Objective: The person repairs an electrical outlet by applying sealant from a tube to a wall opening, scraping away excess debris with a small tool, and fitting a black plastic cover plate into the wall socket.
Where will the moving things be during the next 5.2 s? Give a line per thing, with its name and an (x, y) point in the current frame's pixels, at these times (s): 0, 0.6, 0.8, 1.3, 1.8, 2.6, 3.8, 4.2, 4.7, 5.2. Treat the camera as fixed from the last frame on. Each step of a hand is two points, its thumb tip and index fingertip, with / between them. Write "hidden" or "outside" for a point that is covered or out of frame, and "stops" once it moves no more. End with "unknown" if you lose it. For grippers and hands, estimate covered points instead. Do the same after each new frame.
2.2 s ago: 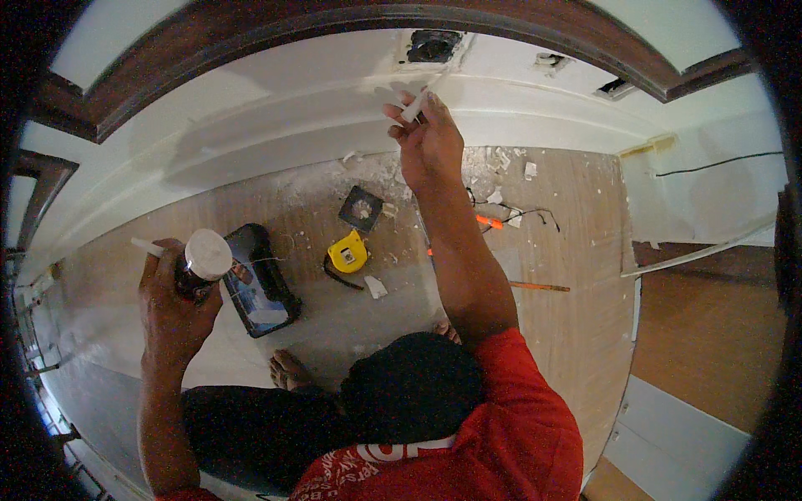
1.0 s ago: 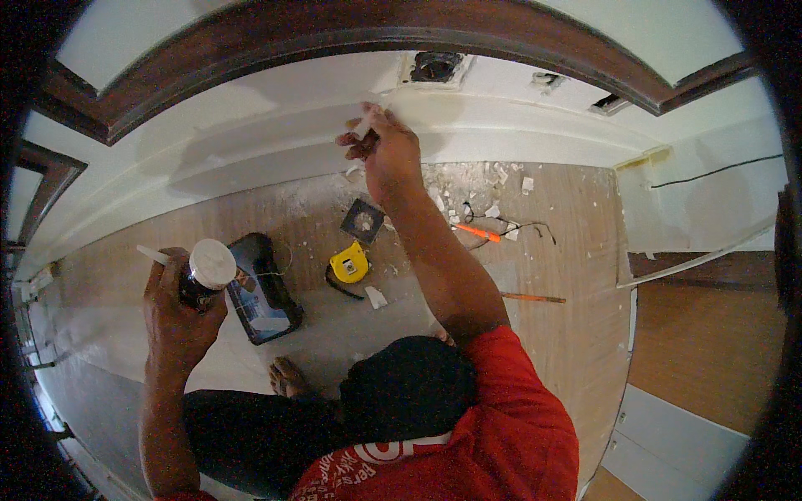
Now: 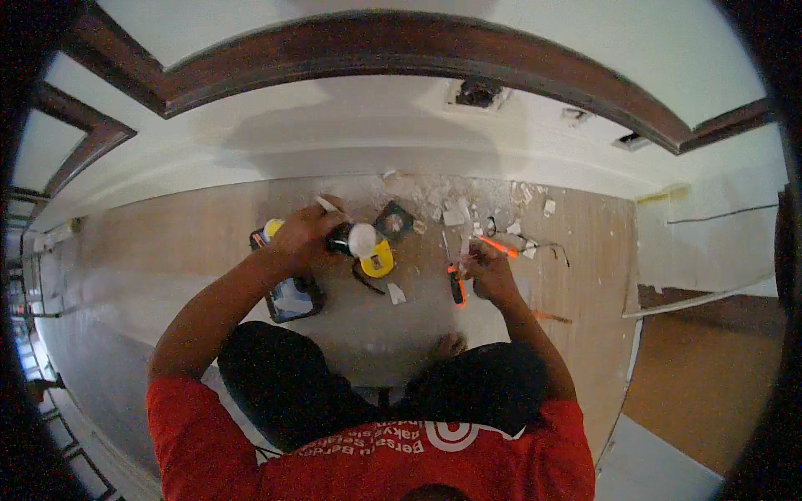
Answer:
sealant cartridge tube: (328, 237) (334, 251) (335, 247) (349, 258) (318, 265) (342, 284) (358, 272) (359, 273) (362, 272) (351, 260)
white plastic applicator nozzle: (465, 245) (428, 222) (417, 224) (442, 235) (467, 234) (440, 256) (425, 262) (432, 263) (431, 264) (479, 188)
translucent plastic nozzle: (327, 204) (309, 207) (307, 208) (340, 212) (277, 253) (318, 270) (356, 255) (355, 255) (354, 254) (318, 256)
left hand: (339, 255)/(346, 221) (347, 228)/(340, 223) (351, 223)/(345, 220) (374, 253)/(362, 236) (323, 240)/(310, 242) (357, 279)/(332, 268) (378, 280)/(374, 254) (380, 278)/(375, 254) (382, 279)/(375, 252) (364, 267)/(345, 252)
right hand: (463, 259)/(464, 253) (421, 239)/(419, 230) (418, 243)/(417, 233) (442, 251)/(447, 243) (458, 253)/(465, 244) (439, 268)/(444, 258) (441, 264)/(433, 254) (451, 261)/(443, 253) (448, 261)/(440, 257) (481, 198)/(472, 184)

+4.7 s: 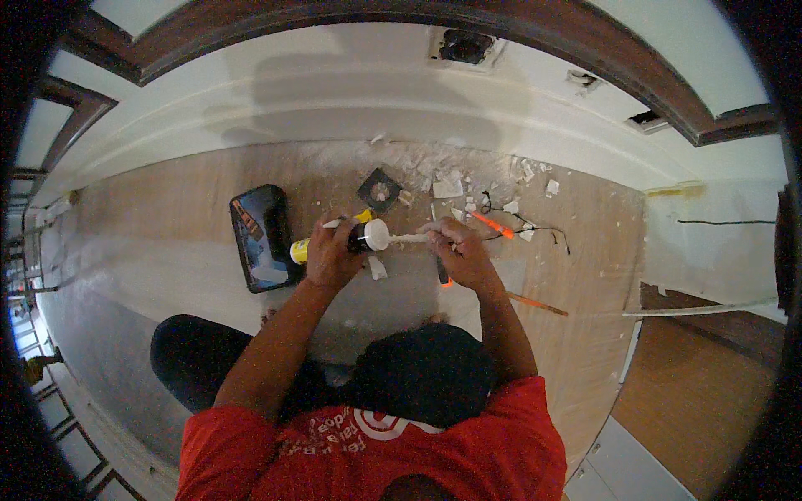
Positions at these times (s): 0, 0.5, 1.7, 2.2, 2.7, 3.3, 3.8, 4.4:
sealant cartridge tube: (340, 243) (331, 230) stops
white plastic applicator nozzle: (412, 238) (469, 156) (482, 94) (512, 99) (491, 94) (516, 96) (497, 94) (509, 95)
translucent plastic nozzle: (332, 224) (296, 224) stops
left hand: (362, 252)/(354, 222) (344, 238)/(325, 222) (340, 236)/(317, 221) (345, 235)/(325, 224) stops
right hand: (431, 236)/(423, 231) (470, 167)/(461, 152) (474, 99)/(479, 88) (505, 105)/(513, 95) (482, 97)/(490, 86) (515, 107)/(520, 96) (486, 96)/(491, 85) (509, 104)/(517, 96)

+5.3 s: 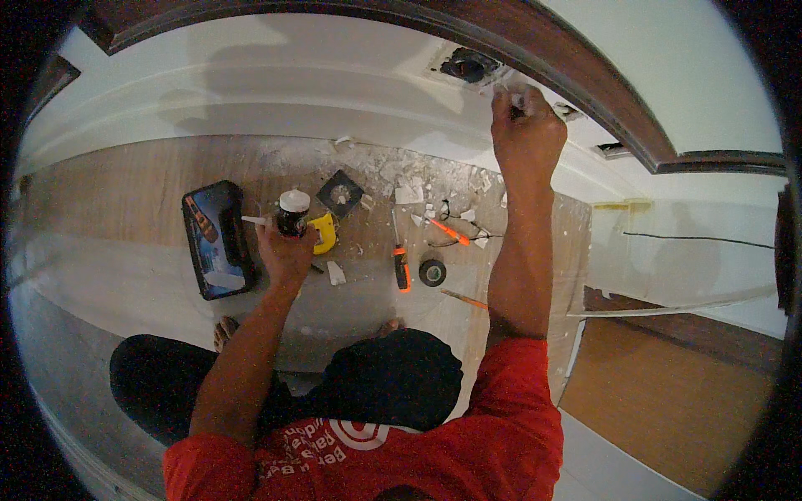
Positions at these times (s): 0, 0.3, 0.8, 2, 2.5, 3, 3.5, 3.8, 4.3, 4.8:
white plastic applicator nozzle: (514, 98) (541, 93) (510, 120) (500, 111) (464, 117) (490, 102) (464, 117) (465, 124) (475, 111) (462, 130)
right hand: (501, 92)/(511, 94) (527, 86)/(538, 87) (507, 131)/(514, 134) (494, 118)/(504, 113) (455, 123)/(467, 123) (476, 105)/(492, 106) (449, 121)/(448, 127) (454, 126)/(446, 135) (467, 113)/(460, 118) (471, 117)/(447, 120)

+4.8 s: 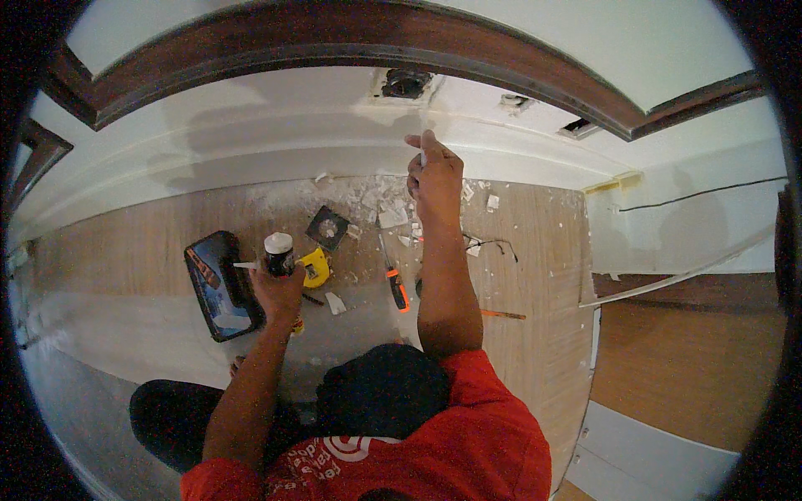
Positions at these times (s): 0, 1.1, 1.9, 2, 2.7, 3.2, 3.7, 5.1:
sealant cartridge tube: (281, 263) (281, 264) (278, 263) (278, 263) (281, 263) (280, 265) (269, 249) (294, 317)
white plastic applicator nozzle: (424, 145) (390, 139) (415, 124) (416, 123) (427, 119) (433, 107) (419, 171) (367, 278)
translucent plastic nozzle: (246, 266) (246, 266) (243, 264) (243, 266) (246, 265) (245, 265) (234, 252) (262, 307)
left hand: (297, 266)/(271, 255) (298, 269)/(272, 258) (296, 267)/(270, 256) (296, 267)/(270, 256) (298, 267)/(273, 257) (297, 268)/(275, 259) (284, 253)/(263, 243) (304, 305)/(276, 306)
right hand: (428, 132)/(408, 139) (392, 128)/(374, 135) (413, 126)/(401, 129) (414, 126)/(403, 135) (419, 124)/(414, 148) (424, 119)/(426, 122) (407, 177)/(409, 183) (366, 290)/(373, 281)

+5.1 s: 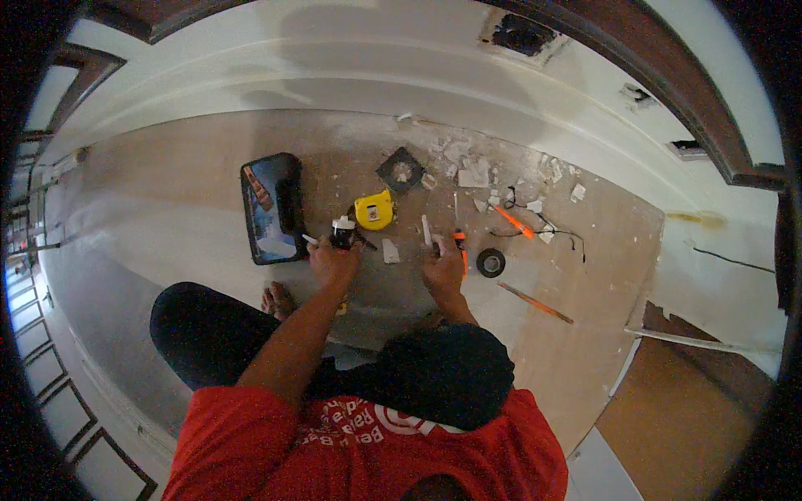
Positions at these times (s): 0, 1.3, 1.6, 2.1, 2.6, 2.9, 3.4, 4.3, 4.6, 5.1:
white plastic applicator nozzle: (427, 233) (519, 229) (523, 231) (516, 232) hidden hidden hidden (463, 336) hidden hidden
translucent plastic nozzle: (311, 239) hidden (402, 265) stops
black square socket cover plate: (401, 170) (401, 170) (401, 170) (401, 170) (413, 155) (475, 156) (460, 121) (371, 93) (338, 84) (355, 139)
left hand: (355, 246)/(326, 241) (383, 280)/(383, 273) (384, 280)/(380, 275) (399, 196)/(381, 153) (405, 146)/(405, 156) (410, 139)/(440, 149) (342, 200)/(364, 146) (347, 151)/(365, 107) (337, 148)/(360, 119) (340, 161)/(335, 153)
right hand: (423, 245)/(433, 238) (509, 242)/(517, 240) (515, 240)/(524, 241) (508, 243)/(525, 244) (511, 216)/(520, 201) (520, 155)/(514, 124) (513, 155)/(593, 49) (460, 144)/(463, 92) (413, 169)/(389, 140) (379, 160)/(388, 145)

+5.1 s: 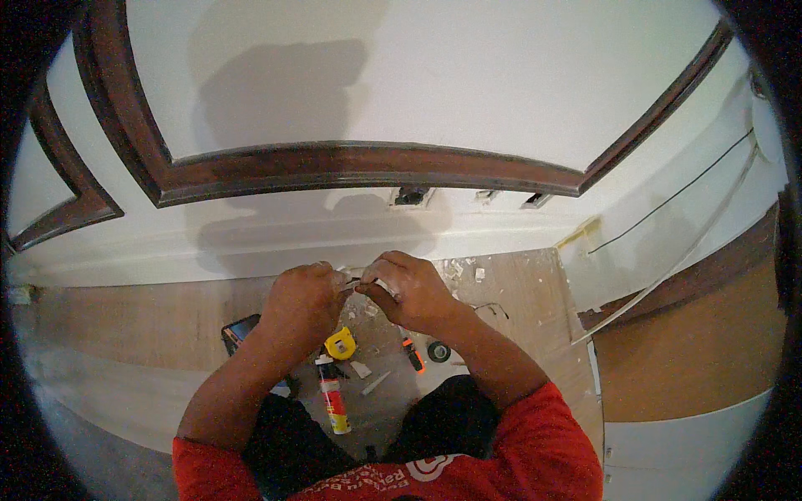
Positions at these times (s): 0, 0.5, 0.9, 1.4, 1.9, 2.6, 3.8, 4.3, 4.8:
black square socket cover plate: (352, 281) (349, 279) (348, 270) (346, 264) (337, 264) (321, 264) (321, 273) (322, 246) (332, 250)
left hand: (341, 297)/(334, 293) (334, 292)/(327, 292) (342, 287)/(337, 277) (349, 288)/(348, 274) (345, 290)/(352, 272) (341, 298)/(351, 273) (340, 298)/(354, 281) (348, 288)/(346, 257) (353, 295)/(363, 274)
right hand: (364, 290)/(368, 280) (357, 293)/(361, 282) (366, 281)/(365, 272) (375, 282)/(376, 267) (377, 275)/(378, 269) (377, 277)/(376, 273) (381, 284)/(375, 273) (385, 272)/(378, 266) (394, 269)/(381, 268)

